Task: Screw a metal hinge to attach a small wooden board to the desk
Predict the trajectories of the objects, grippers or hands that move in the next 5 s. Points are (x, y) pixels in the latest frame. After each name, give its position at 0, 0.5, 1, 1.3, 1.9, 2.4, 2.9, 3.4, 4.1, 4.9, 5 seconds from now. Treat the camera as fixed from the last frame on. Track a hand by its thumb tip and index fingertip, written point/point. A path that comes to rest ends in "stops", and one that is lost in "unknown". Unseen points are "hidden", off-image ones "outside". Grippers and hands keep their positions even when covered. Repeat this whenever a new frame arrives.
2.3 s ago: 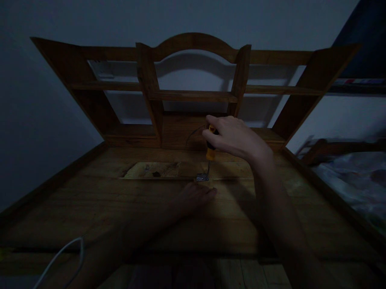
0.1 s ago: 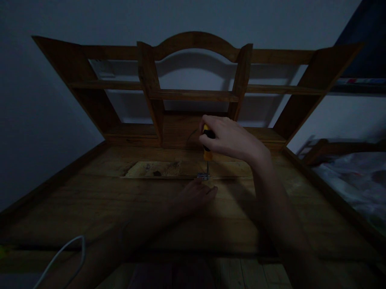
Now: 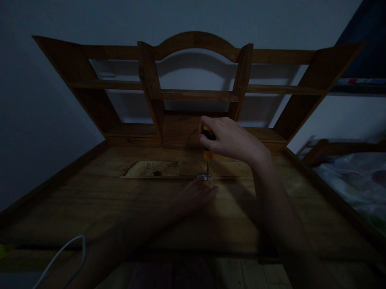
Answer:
right hand: (203, 136)/(202, 136) (205, 137)/(202, 132) (203, 137)/(206, 134) (203, 141)/(204, 133) (209, 145)/(204, 134) (203, 142)/(205, 135) (202, 142)/(205, 135) (204, 140)/(203, 135) (204, 137)/(203, 139) stops

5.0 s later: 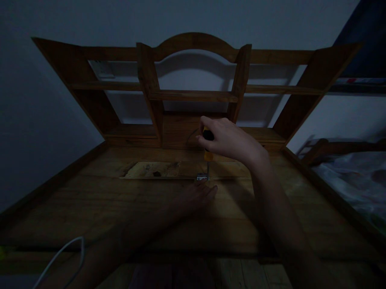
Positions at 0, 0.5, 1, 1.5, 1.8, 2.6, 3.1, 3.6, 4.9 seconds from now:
yellow and black screwdriver: (209, 152) (209, 151) (220, 138) (233, 132) (238, 131) (238, 146) hidden hidden hidden
left hand: (206, 195)/(216, 190) (205, 195)/(215, 189) (206, 195)/(216, 190) (202, 198)/(215, 188) (201, 198)/(215, 187) (202, 194)/(215, 184) (209, 190)/(213, 184) (187, 183)/(197, 177) (195, 181)/(201, 177)
right hand: (200, 137)/(202, 135) (200, 141)/(200, 133) (215, 125)/(212, 117) (229, 117)/(228, 112) (236, 115)/(235, 111) (227, 130)/(218, 119) (220, 185)/(210, 173) (218, 184)/(210, 177) (219, 187)/(210, 176)

